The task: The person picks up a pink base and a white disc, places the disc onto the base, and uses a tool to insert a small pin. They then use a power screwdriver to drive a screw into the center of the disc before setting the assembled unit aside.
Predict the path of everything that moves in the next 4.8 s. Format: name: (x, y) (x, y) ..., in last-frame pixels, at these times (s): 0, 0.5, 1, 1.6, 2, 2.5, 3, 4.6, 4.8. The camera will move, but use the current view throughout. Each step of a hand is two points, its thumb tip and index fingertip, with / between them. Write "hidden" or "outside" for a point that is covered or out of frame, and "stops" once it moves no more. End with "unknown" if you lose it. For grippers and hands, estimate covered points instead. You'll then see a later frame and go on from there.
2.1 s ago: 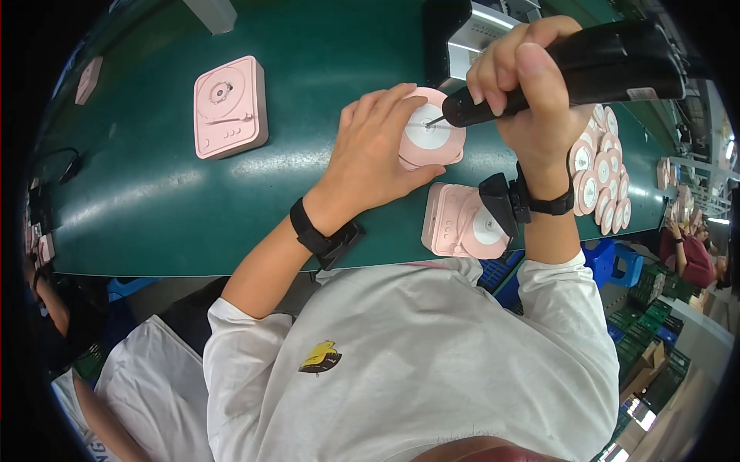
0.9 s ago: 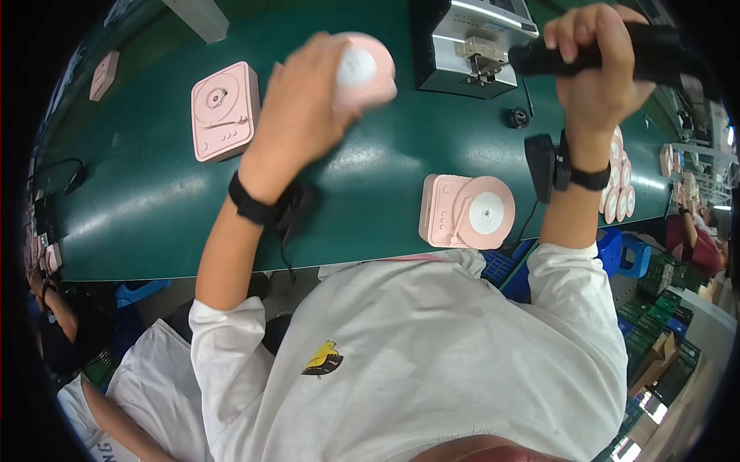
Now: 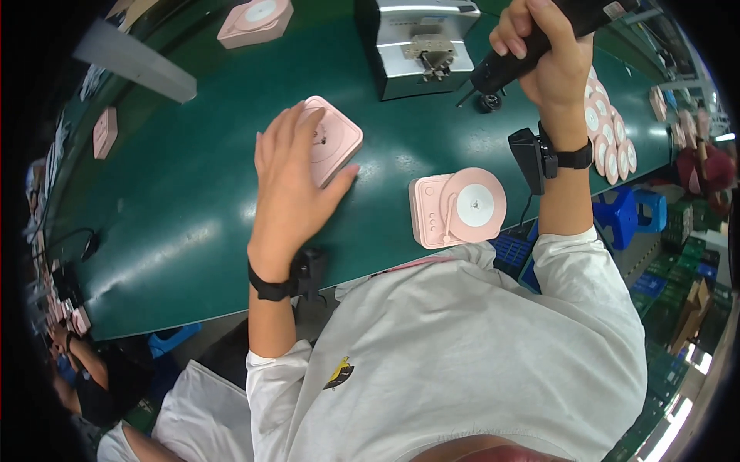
black power screwdriver: (543, 40) (581, 134) (571, 194) (569, 203) (563, 209) (527, 106) (541, 71) (454, 36) (454, 36)
pink record player with disc: (457, 209) (457, 209) (457, 209) (462, 207) (461, 208) (452, 205) (295, 253) (306, 31) (306, 31)
pink record player base: (324, 141) (314, 153) stops
pink record player base: (105, 133) (105, 133) (105, 133) (105, 133) (105, 133) (105, 133) (105, 133) (202, 26) (217, 23)
left hand: (348, 170)/(324, 117) (464, 190)/(466, 171) (442, 173)/(438, 140) (456, 231)/(470, 170) (455, 232)/(468, 172) (448, 241)/(454, 176) (323, 274)/(271, 241) (242, 38)/(212, 27) (254, 20)/(212, 18)
right hand: (550, 5)/(543, 8) (637, 121)/(608, 106) (590, 245)/(592, 199) (574, 253)/(579, 208) (567, 248)/(576, 207) (575, 99)/(574, 88) (516, 73)/(516, 54) (431, 142)/(441, 137) (471, 147)/(477, 148)

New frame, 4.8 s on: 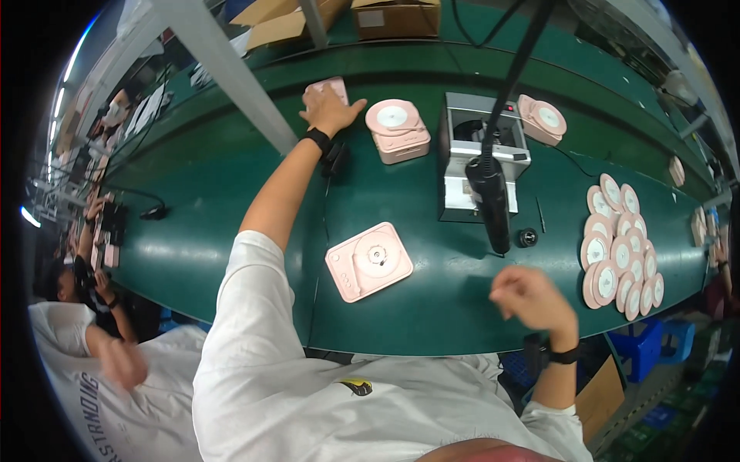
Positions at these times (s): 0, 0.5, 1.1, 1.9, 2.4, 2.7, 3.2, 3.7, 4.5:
pink record player with disc: (397, 129) (397, 129) (399, 127) (421, 120) stops
pink record player base: (369, 262) (369, 262) (369, 262) (392, 250) (442, 262) (438, 263) (446, 266) (449, 263) (440, 261)
pink record player base: (327, 95) (338, 129) (304, 174) stops
pink and white disc: hidden (609, 284) (599, 278) (616, 304) (472, 274) (449, 259) stops
left hand: (358, 101)/(324, 83) (340, 136)/(312, 108) (400, 140)/(375, 99) (390, 284)/(387, 220) (425, 291)/(438, 224) (424, 293)/(432, 222) (441, 299)/(455, 237) (445, 294)/(468, 242) (379, 211)/(361, 174)
right hand: (499, 278)/(504, 280) (539, 133)/(539, 130) (585, 276)/(612, 269) (627, 322)/(621, 312) (500, 266)/(494, 260) (471, 260)/(476, 252) (571, 276)/(591, 269) (570, 275)/(598, 277) (585, 284)/(600, 281)

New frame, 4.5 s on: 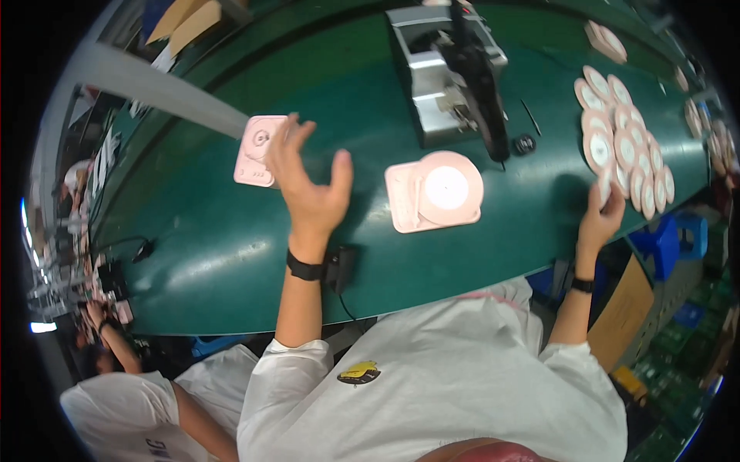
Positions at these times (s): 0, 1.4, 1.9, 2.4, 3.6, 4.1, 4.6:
black power screwdriver: (479, 92) (479, 92) (530, 88) (550, 50) (330, 62) (330, 65) (323, 71)
pink record player base: (261, 150) (321, 166) (323, 160) (341, 163) hidden hidden (329, 167)
pink and white disc: (605, 189) (304, 163) (312, 156) (329, 157) hidden hidden (308, 167)
left hand: (351, 161)/(319, 128) (346, 185)/(306, 137) (339, 182)/(321, 139) (351, 185)/(340, 139) unknown
right hand: (595, 186)/(608, 181) (454, 102)/(489, 68) (518, 84)/(518, 76) (530, 32)/(521, 39) (282, 73)/(306, 85) (280, 81)/(303, 86) (277, 100)/(299, 97)

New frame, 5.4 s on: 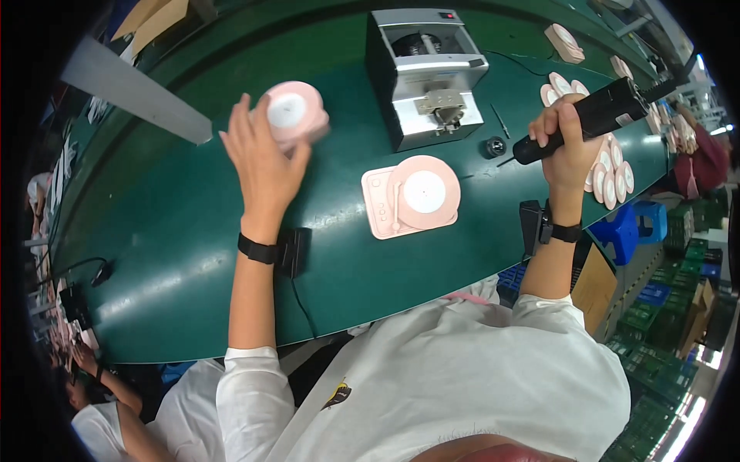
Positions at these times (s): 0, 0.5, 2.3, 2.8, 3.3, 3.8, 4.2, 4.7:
black power screwdriver: (580, 120) (568, 74) (482, 180) (554, 177) (551, 137) (520, 116) (494, 116) (494, 116)
pink record player base: (408, 199) (421, 200) (425, 199) (416, 199) (416, 199) (413, 200) (415, 203) (363, 190)
pink record player base: (291, 119) (297, 66) stops
pink and white disc: (423, 192) (432, 193) (430, 194) (430, 193) (430, 193) (428, 192) (432, 193) (376, 181)
pink and white disc: (287, 110) outside stops
left hand: (296, 132)/(272, 102) (430, 228)/(424, 181) (433, 233)/(423, 176) (396, 188)/(381, 150) (334, 103)/(314, 82) (397, 245)/(380, 189) (394, 245)/(378, 190) (338, 231)/(321, 181)
right hand: (564, 103)/(558, 106) (519, 55)/(515, 59) (470, 165)/(475, 151) (573, 168)/(561, 152) (527, 125)/(530, 123) (515, 146)/(514, 134) (512, 135)/(520, 133) (505, 133)/(511, 138)

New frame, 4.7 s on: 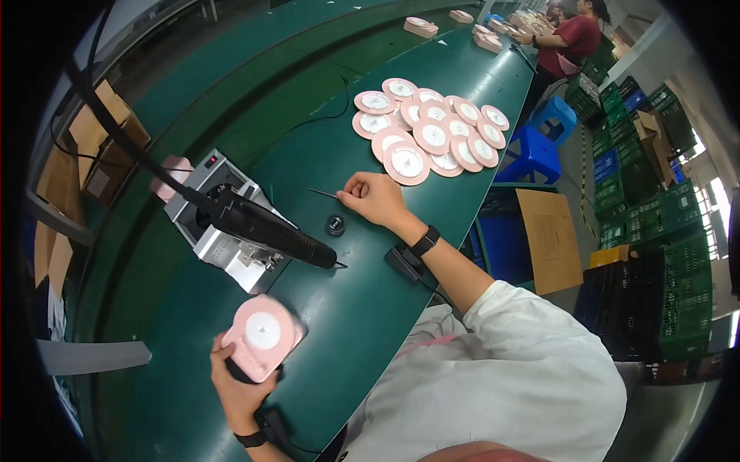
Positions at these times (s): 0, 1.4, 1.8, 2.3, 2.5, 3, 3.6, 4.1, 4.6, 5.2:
pink record player base: (261, 340) (159, 233) (152, 238) (146, 244) (146, 258) (258, 354) (286, 352) stops
pink and white disc: (262, 329) (154, 226) (147, 229) (141, 234) (139, 249) (260, 346) (289, 344) stops
thin metal pin tool: (325, 194) hidden hidden hidden hidden hidden (291, 345) (290, 348) (284, 348) (281, 352)
left hand: (273, 374)/(233, 350) (178, 243)/(143, 238) (177, 246)/(128, 244) (175, 251)/(120, 256) (177, 261)/(121, 271) (283, 372)/(225, 330) (309, 374)/(265, 327) stops
right hand: (339, 197)/(349, 194) (354, 175)/(363, 183) (357, 172)/(366, 181) (349, 189)/(356, 185) (351, 191)/(355, 186) (378, 160)/(373, 170) (308, 327)/(315, 318) (297, 343)/(305, 332) (290, 328)/(304, 322) (290, 341)/(301, 323)

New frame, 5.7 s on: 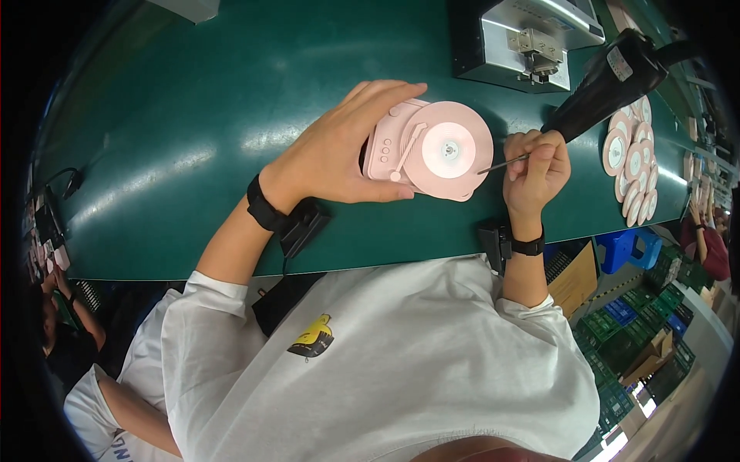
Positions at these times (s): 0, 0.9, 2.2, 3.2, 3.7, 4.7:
pink record player base: (424, 150) (422, 145) (421, 147) (424, 151) (126, 223) outside
pink and white disc: (449, 149) (447, 148) (446, 148) (446, 149) (399, 50) outside
thin metal pin tool: (503, 164) (465, 152) (466, 150) (470, 154) (548, 157) (571, 140)
left hand: (402, 186)/(424, 93) (392, 108)/(420, 73) (405, 121)/(410, 80) (408, 160)/(424, 96) (175, 110)/(159, 92) outside
right hand: (545, 147)/(527, 149) (460, 152)/(486, 152) (465, 145)/(485, 149) (478, 153)/(490, 154) (580, 175)/(562, 166) (578, 155)/(574, 155)

